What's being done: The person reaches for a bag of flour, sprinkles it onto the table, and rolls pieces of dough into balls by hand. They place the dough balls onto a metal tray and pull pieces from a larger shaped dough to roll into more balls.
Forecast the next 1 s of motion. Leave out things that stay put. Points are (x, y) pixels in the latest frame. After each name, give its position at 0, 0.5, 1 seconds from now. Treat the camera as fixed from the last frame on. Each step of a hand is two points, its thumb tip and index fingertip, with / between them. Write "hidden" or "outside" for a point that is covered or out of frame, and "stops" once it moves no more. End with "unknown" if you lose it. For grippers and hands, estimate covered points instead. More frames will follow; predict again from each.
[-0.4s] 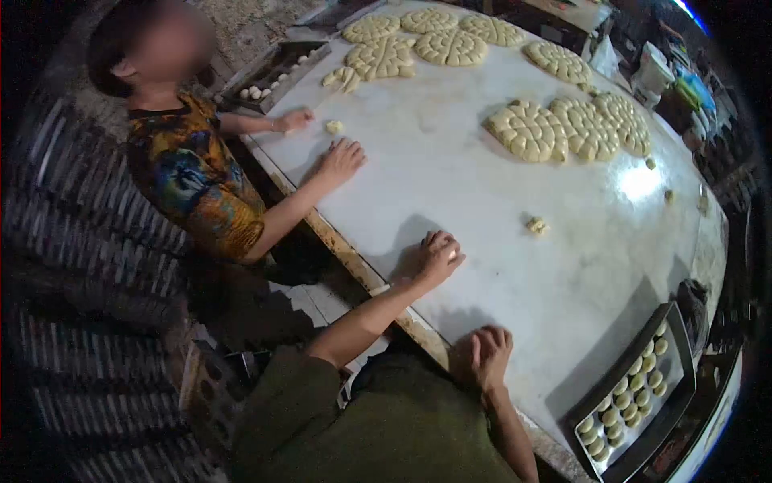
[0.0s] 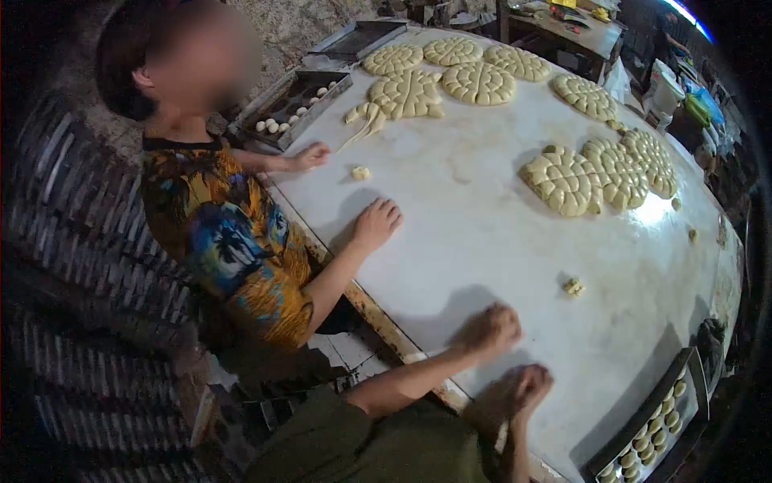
small dough ball: (504, 328) (462, 307) (503, 295)
small dough ball: (534, 383) (543, 377) (551, 371)
left hand: (510, 330)/(508, 325) (486, 316)/(483, 311) (517, 296)/(509, 295)
right hand: (531, 377)/(534, 374) (522, 395)/(537, 389) (543, 358)/(547, 354)

